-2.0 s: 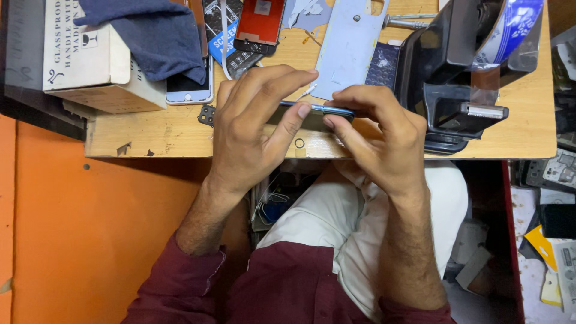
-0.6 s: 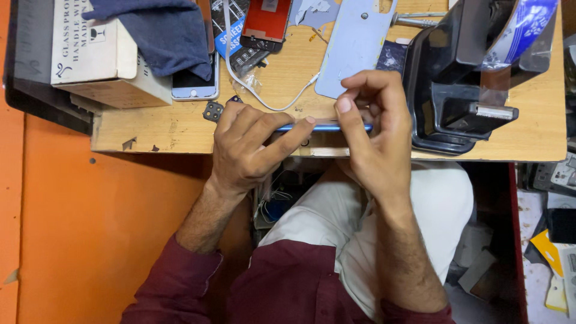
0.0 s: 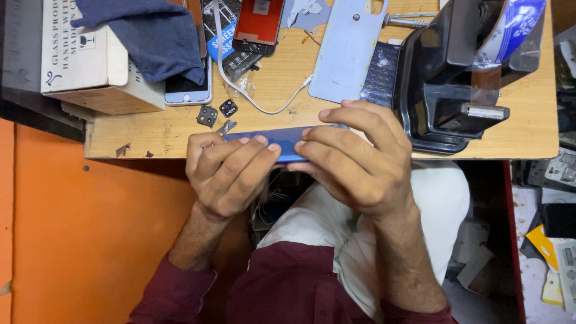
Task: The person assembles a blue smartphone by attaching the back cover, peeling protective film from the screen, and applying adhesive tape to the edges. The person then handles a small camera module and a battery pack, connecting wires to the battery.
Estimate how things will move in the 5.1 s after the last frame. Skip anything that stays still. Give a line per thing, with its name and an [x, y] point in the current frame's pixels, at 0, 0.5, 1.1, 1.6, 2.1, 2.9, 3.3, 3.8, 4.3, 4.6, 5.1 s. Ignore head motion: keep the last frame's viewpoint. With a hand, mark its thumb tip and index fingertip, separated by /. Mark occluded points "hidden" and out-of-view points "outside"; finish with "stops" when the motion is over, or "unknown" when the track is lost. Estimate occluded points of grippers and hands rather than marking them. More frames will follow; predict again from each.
blue smartphone: [286, 144] [284, 273] [431, 191] [432, 199] [400, 272] [423, 235] [430, 235] [419, 242] [422, 279] [407, 276] [374, 321]
left hand: [271, 150]/[275, 148] [285, 253]/[322, 212] [442, 179]/[451, 135] [446, 182]/[456, 142] [410, 237]/[466, 242] [422, 235]/[422, 206] [419, 241]/[425, 210] [412, 247]/[400, 230] [423, 288]/[409, 258] [415, 287]/[399, 255] outside
right hand: [285, 166]/[302, 145] [309, 289]/[303, 284] [527, 103]/[521, 102] [499, 152]/[495, 147] [478, 260]/[524, 206] [448, 250]/[452, 246] [433, 218]/[450, 217] [438, 225]/[446, 216] [495, 308]/[457, 252] [428, 267]/[432, 264] outside/[362, 265]

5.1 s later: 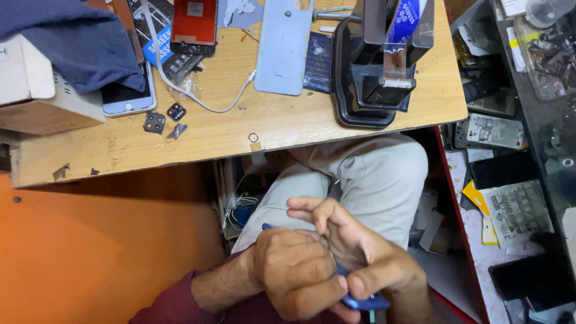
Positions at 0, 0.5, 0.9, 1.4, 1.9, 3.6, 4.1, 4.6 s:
blue smartphone: [337, 270] [318, 248] [295, 230] [301, 245] [282, 260] [276, 75] [304, 70] [326, 73]
black tape dispenser with tape roll: [380, 59] [380, 59] [411, 47] outside [437, 49] [411, 51] stops
left hand: [354, 297]/[334, 279] [318, 221]/[318, 216] [295, 202]/[304, 205] [298, 208]/[329, 230] [281, 189]/[354, 229] unknown
right hand: [360, 277]/[322, 228] [368, 156]/[393, 134] [389, 100]/[462, 71] outside [412, 100]/[480, 86] [273, 97]/[282, 47] [287, 85]/[321, 45] [301, 83]/[350, 41]

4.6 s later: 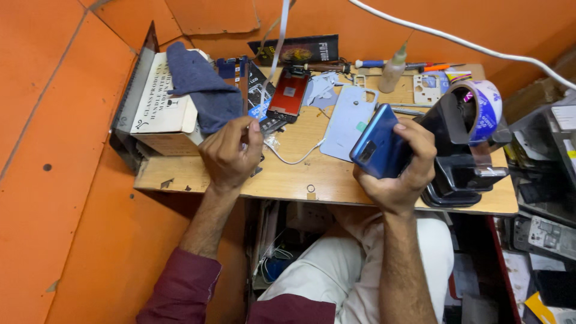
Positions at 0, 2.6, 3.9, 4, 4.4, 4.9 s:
blue smartphone: [383, 146] hidden [250, 169] [253, 167] [252, 167] [262, 162]
black and blue screen assembly pouch: [259, 97] hidden [253, 95] [253, 98] [255, 91] [287, 100]
right hand: [363, 150]/[402, 129] [463, 283]/[466, 281] [243, 126]/[241, 111] [241, 129]/[240, 114] [244, 110]/[246, 103] [307, 85]/[307, 90]

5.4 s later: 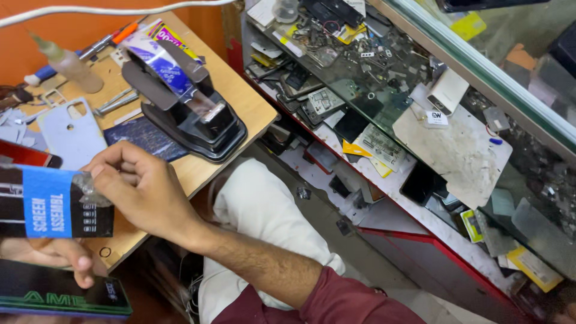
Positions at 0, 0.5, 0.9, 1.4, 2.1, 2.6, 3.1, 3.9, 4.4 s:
blue smartphone: [59, 293] [26, 290] outside outside outside outside outside outside [124, 307]
black and blue screen assembly pouch: [49, 202] [100, 226] [118, 241] [130, 235] [98, 246] [99, 248] [128, 261] [159, 273] [180, 280]
left hand: [7, 277]/[16, 228] [60, 274]/[56, 244] [49, 319]/[70, 275] outside/[99, 282] outside/[79, 276] outside/[79, 282] [87, 323]/[109, 280] [103, 314]/[123, 284] [87, 305]/[104, 283]
right hand: [94, 173]/[94, 178] [114, 264]/[62, 182] [135, 249]/[135, 215] [132, 224]/[128, 211] [110, 269]/[107, 231] [107, 266]/[106, 230] [146, 257]/[101, 250] [144, 301]/[130, 279] [186, 295]/[189, 250]

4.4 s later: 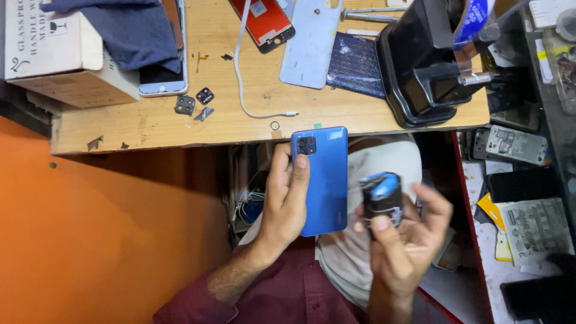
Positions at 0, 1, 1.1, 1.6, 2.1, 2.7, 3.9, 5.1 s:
blue smartphone: [320, 182] [341, 173] [341, 175] [346, 175] [369, 192] [402, 198] [401, 210] [401, 189]
black and blue screen assembly pouch: [383, 200] [345, 182] [346, 184] [353, 182] [398, 191] [466, 209] [464, 217] [416, 190]
left hand: [306, 158]/[314, 152] [353, 193]/[330, 169] [355, 195]/[330, 170] [364, 200]/[335, 185] [366, 189]/[355, 177] [397, 183]/[385, 166] [398, 187]/[391, 169] [391, 198]/[388, 159]
right hand: [380, 216]/[413, 183] [346, 197]/[366, 175] [347, 198]/[367, 177] [354, 199]/[376, 183] [385, 209]/[412, 181] [477, 228]/[476, 195] [478, 236]/[478, 205] [403, 206]/[428, 194]

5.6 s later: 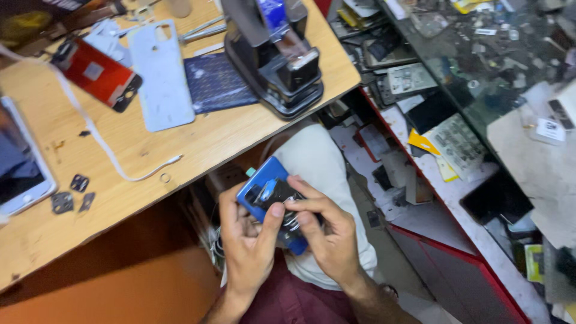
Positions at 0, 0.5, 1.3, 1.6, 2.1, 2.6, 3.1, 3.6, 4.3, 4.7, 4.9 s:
blue smartphone: [275, 202] [309, 200] [355, 205] [345, 221] [380, 225] [430, 214] [433, 216] [439, 210] [437, 216] [437, 219] [451, 212]
black and blue screen assembly pouch: [279, 202] [316, 202] [359, 197] [345, 213] [381, 216] [434, 207] hidden hidden hidden hidden hidden
left hand: [277, 207]/[255, 186] [314, 210]/[289, 203] [341, 219]/[334, 167] [335, 223]/[355, 197] [360, 232]/[381, 210] [422, 216]/[438, 195] [520, 10]/[525, 3] outside outside outside [515, 81]/[488, 97]
right hand: [303, 215]/[296, 198] [314, 230]/[342, 202] [358, 209]/[372, 193] [344, 213]/[357, 201] [373, 212]/[386, 195] [412, 218]/[429, 194] [430, 211]/[433, 204] [434, 204]/[438, 195] [431, 209]/[435, 198] [432, 213]/[438, 200] [444, 208]/[451, 195]

